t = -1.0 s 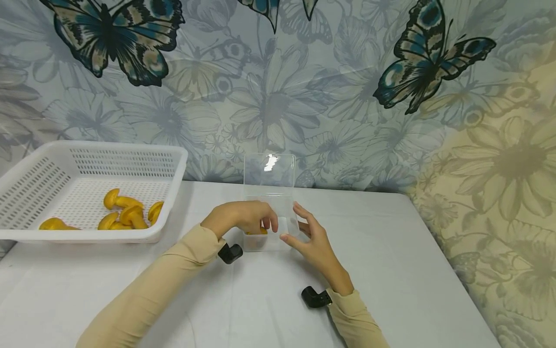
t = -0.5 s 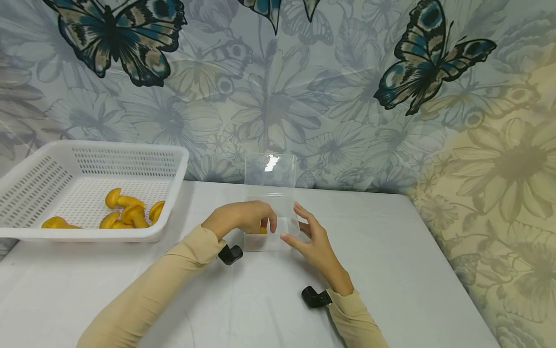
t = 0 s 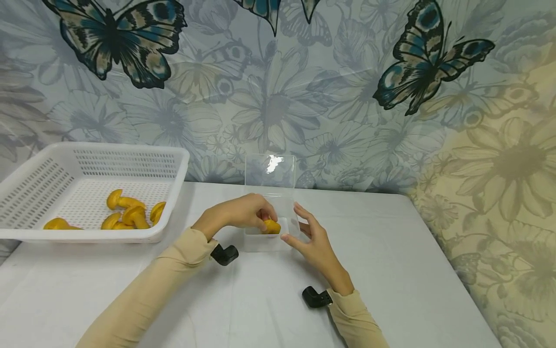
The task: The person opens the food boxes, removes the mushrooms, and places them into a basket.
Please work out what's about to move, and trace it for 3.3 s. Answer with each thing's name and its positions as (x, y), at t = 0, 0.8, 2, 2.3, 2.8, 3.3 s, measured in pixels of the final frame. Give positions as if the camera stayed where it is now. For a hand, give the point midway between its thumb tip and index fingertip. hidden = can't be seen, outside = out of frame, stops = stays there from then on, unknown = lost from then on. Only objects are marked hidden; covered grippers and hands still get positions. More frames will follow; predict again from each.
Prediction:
yellow mushroom: (268, 224) (250, 201) (160, 180) (151, 185) (144, 195) (150, 200)
left hand: (277, 228) (259, 206) (168, 187) (157, 188) (152, 196) (156, 198)

